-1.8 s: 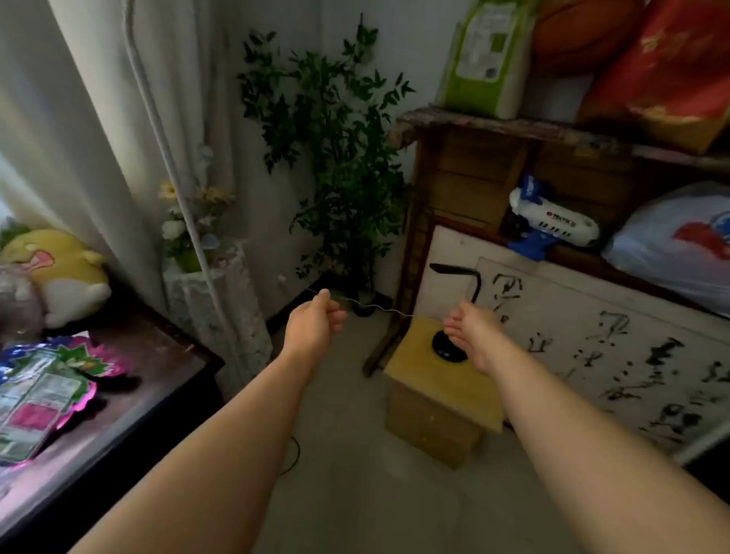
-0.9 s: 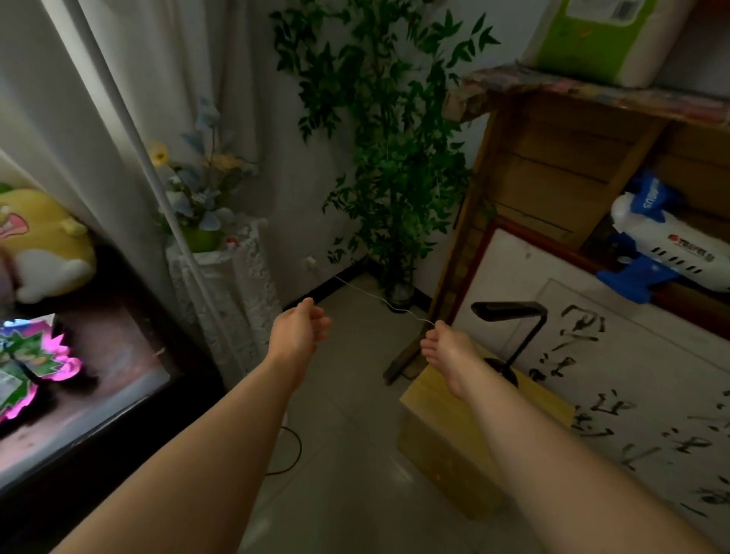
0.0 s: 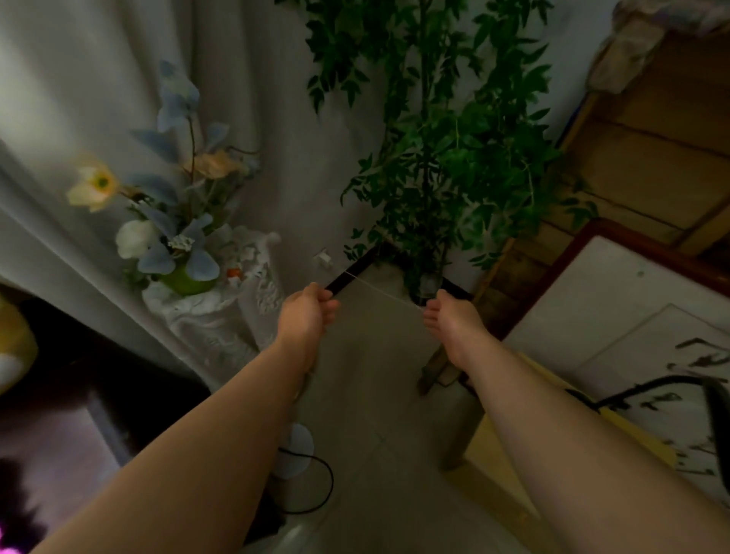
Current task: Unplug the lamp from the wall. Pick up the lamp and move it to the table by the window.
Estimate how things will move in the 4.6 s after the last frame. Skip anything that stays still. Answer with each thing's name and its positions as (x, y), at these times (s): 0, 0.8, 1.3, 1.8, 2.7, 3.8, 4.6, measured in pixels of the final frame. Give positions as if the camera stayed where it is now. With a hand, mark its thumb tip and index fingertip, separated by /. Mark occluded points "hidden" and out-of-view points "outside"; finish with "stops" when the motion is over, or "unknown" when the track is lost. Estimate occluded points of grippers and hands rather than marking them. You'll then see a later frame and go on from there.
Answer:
white plug adapter: (324, 259) (324, 259) (324, 259) (324, 259) (327, 257) (347, 298) (365, 310)
thin white power cord: (382, 292) (371, 267) (349, 264) (342, 266) hidden (380, 315) (389, 342)
left hand: (314, 285)/(333, 295) (332, 266)/(342, 266) (335, 276)/(337, 277) (327, 288)/(328, 292) (314, 277)/(315, 282) (355, 290)/(355, 295) (366, 298)/(371, 314)
right hand: (437, 291)/(420, 308) (390, 258)/(381, 268) (357, 274)/(355, 275) (345, 276)/(345, 277) (329, 261)/(331, 262) (355, 305)/(352, 304) (421, 339)/(421, 338)

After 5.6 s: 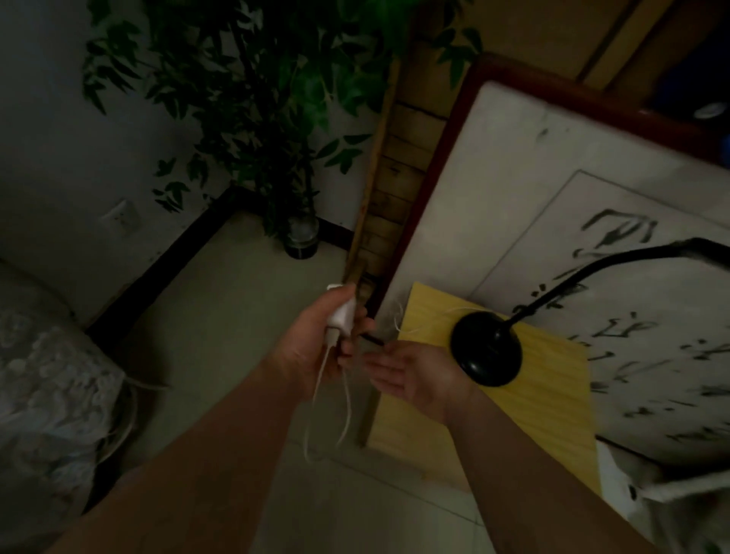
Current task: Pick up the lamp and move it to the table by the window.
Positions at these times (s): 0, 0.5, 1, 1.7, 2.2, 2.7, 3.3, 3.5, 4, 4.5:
black gooseneck desk lamp: (486, 347) (486, 347) (486, 347) (486, 347) (492, 349) (488, 350) (488, 354) (501, 350) (557, 323) (614, 275)
white plug adapter: (341, 313) (379, 378) (441, 344) (434, 329) (463, 336) (462, 334) (474, 335) (500, 326) (624, 286) outside
thin white power cord: (331, 411) (382, 440) (426, 421) (419, 387) (450, 378) (454, 373) (459, 375) (479, 368) (571, 357) (713, 330)
left hand: (356, 290)/(368, 318) (393, 342)/(399, 369) (461, 325)/(465, 351) (459, 320)/(445, 323) (482, 328)/(462, 330) (478, 328)/(465, 333) (490, 325)/(476, 332) (512, 313)/(500, 320) (628, 265)/(587, 285) outside/(715, 213)
right hand: (387, 356)/(373, 351) (449, 375)/(436, 374) (439, 396)/(415, 387) (500, 365)/(510, 362) (512, 333)/(498, 344) (496, 328)/(490, 345) (509, 327)/(495, 346) (526, 312)/(511, 340) (669, 256)/(598, 300) unknown

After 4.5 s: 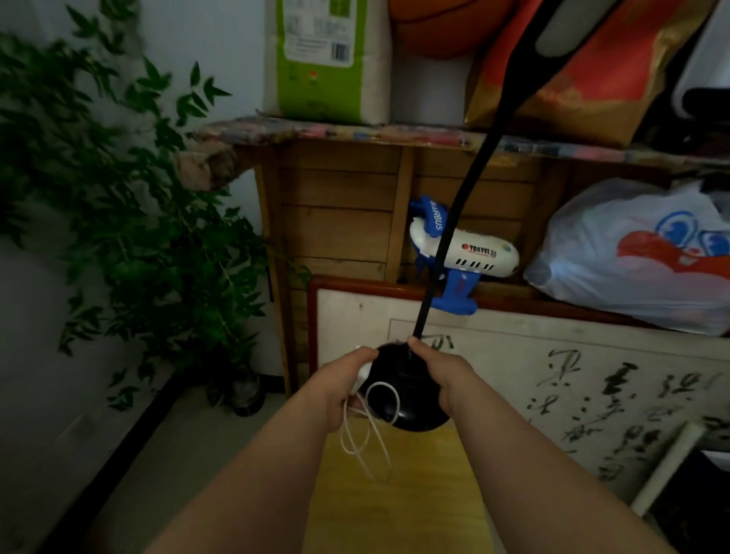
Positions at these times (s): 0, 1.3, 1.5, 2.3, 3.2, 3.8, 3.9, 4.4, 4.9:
black gooseneck desk lamp: (404, 386) (173, 544) outside hidden hidden hidden hidden hidden hidden
white plug adapter: (360, 372) (18, 553) outside hidden hidden hidden hidden hidden hidden
thin white power cord: (367, 425) outside outside hidden hidden hidden hidden hidden hidden
left hand: (381, 351)/(374, 367) (79, 482)/outside outside unknown

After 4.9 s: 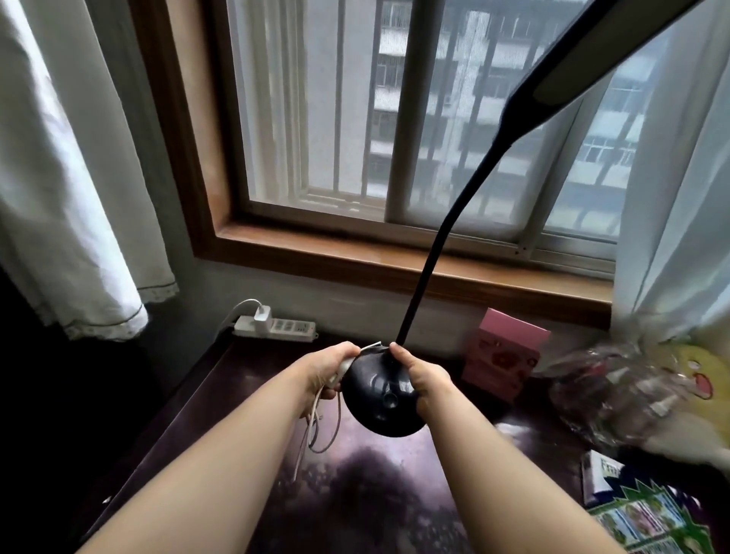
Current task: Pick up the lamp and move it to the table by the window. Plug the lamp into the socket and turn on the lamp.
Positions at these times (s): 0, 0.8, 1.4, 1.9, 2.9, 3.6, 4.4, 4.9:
black gooseneck desk lamp: (384, 392) (390, 387) (397, 385) (405, 379) (391, 371) (406, 354) stops
white plug adapter: (342, 369) (357, 354) (369, 356) (378, 352) (348, 346) (314, 348) (313, 305) (300, 310)
thin white power cord: (317, 427) (324, 386) (342, 387) (353, 383) (345, 381) (323, 391) (271, 362) (271, 357)
left hand: (362, 350)/(352, 366) (371, 344)/(364, 353) (380, 346)/(377, 356) (387, 342)/(385, 353) (360, 332)/(358, 353) (308, 326)/(326, 352) (239, 355)/(240, 363) (246, 356)/(244, 359)
right hand: (382, 349)/(396, 375) (394, 352)/(407, 380) (401, 351)/(419, 375) (412, 347)/(428, 371) (380, 344)/(388, 356) (309, 341)/(305, 356) (307, 309)/(306, 311) (297, 312)/(309, 310)

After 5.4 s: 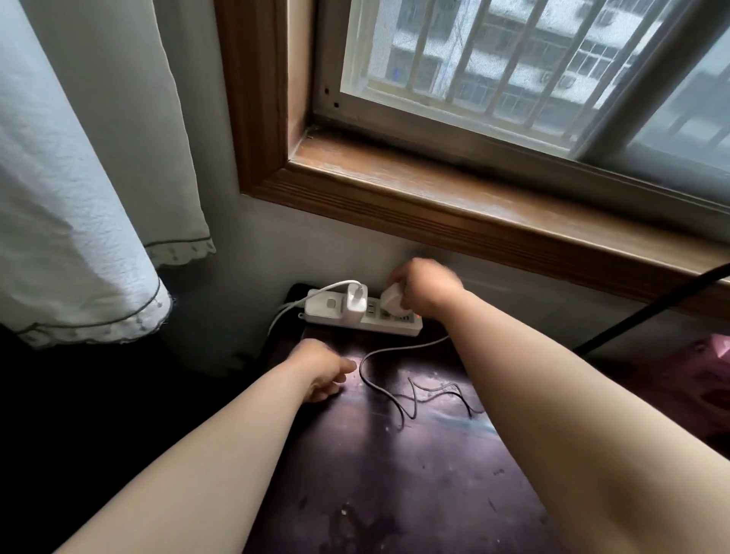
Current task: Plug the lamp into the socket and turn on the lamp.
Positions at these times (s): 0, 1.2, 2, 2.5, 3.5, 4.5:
thin white power cord: (399, 394) (396, 390) (406, 398) (483, 420) (453, 423) (453, 423)
left hand: (356, 364)/(349, 369) (361, 354)/(358, 356) (389, 363)/(386, 364) (465, 412)/(466, 407) (594, 505)/(614, 528) (525, 438)/(538, 455)
right hand: (410, 299)/(388, 281) (395, 296)/(385, 283) (405, 304)/(397, 274) (496, 387)/(495, 349) (708, 530)/(674, 487) (579, 453)/(561, 427)

